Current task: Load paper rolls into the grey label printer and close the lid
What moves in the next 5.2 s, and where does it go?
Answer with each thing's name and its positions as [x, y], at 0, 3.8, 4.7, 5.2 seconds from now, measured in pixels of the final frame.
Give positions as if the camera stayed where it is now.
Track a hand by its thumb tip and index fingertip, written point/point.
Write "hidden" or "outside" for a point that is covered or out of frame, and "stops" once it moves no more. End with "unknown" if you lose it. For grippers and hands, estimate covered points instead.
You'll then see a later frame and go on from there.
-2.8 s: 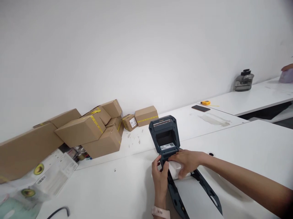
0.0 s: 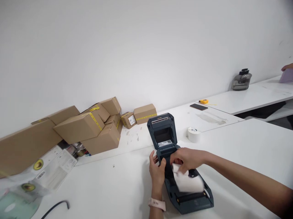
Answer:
grey label printer: [176, 165] [182, 175] stops
left hand: [163, 158]/[154, 151] [194, 218]/[186, 203] outside/[184, 200] unknown
right hand: [180, 177]/[174, 167] [193, 179]/[195, 159] [199, 180]/[195, 162] [202, 185]/[195, 167]

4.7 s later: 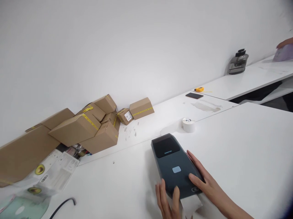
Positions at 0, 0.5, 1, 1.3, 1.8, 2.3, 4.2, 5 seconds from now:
grey label printer: [175, 167] [175, 167] [172, 166] [174, 163] [173, 160] [169, 155] stops
small white paper roll: hidden hidden hidden hidden [171, 162] [171, 162] [204, 138] [198, 134]
right hand: [190, 170]/[188, 153] [193, 174]/[186, 158] [183, 178]/[175, 170] [195, 174]/[185, 157] [165, 118]/[159, 111] [158, 109]/[156, 103] [208, 142]/[202, 134] [203, 129]/[199, 124]

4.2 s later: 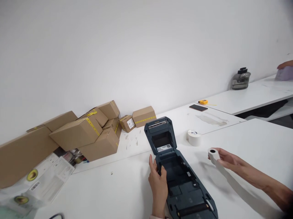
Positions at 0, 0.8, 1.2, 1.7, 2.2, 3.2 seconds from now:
large white paper roll: [194, 137] [194, 137] [195, 136] [191, 149] [181, 181] [171, 177]
small white paper roll: [213, 155] [206, 150] stops
right hand: [218, 160]/[211, 150] [211, 144]/[206, 139] [195, 139]/[192, 132] unknown

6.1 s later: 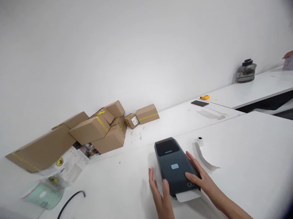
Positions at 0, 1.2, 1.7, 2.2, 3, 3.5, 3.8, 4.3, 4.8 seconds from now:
grey label printer: [174, 166] [174, 167] [172, 166] [175, 166] [170, 153] [169, 153] [169, 153] [168, 150] [168, 150]
large white paper roll: hidden hidden hidden hidden [171, 158] [170, 158] [170, 159] [176, 152] [188, 122]
left hand: [162, 181]/[154, 173] [185, 194]/[190, 203] unknown
right hand: [187, 169]/[187, 152] [195, 178]/[183, 167] [180, 177]/[172, 170] [189, 168]/[179, 159] [156, 106]/[155, 114] [168, 155]/[163, 149] [172, 168]/[162, 154] [181, 158]/[166, 149] [189, 124]/[183, 115]

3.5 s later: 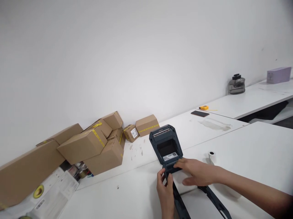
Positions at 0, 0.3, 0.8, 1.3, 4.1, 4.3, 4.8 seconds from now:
grey label printer: [182, 175] [181, 174] [179, 170] [179, 171] [184, 182] [184, 182] [187, 183]
large white paper roll: [184, 181] [181, 181] [192, 175] [198, 135] [198, 145] stops
small white paper roll: [212, 157] [212, 157] [212, 157] [212, 157] [187, 188] stops
left hand: [169, 173]/[166, 169] [169, 174]/[162, 168] [168, 172]/[158, 167] [168, 171]/[158, 167] [198, 212]/[200, 204] unknown
right hand: [183, 179]/[175, 170] [188, 196]/[172, 176] [206, 185]/[180, 171] [201, 138]/[191, 127] [189, 193]/[186, 188] [190, 192]/[187, 187] [166, 124]/[161, 129]

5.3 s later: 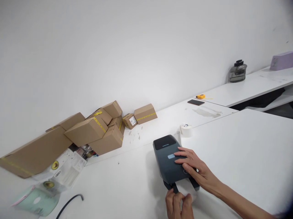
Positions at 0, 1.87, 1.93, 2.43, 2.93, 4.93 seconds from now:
grey label printer: [173, 163] [173, 165] [174, 164] [173, 161] [174, 159] [170, 152]
small white paper roll: [171, 159] [171, 159] [171, 159] [171, 159] [171, 159] [198, 142]
right hand: [184, 164]/[175, 163] [188, 170]/[179, 164] [187, 171]/[178, 164] [182, 173]/[177, 162] [181, 142]/[173, 132] [197, 142]/[196, 142]

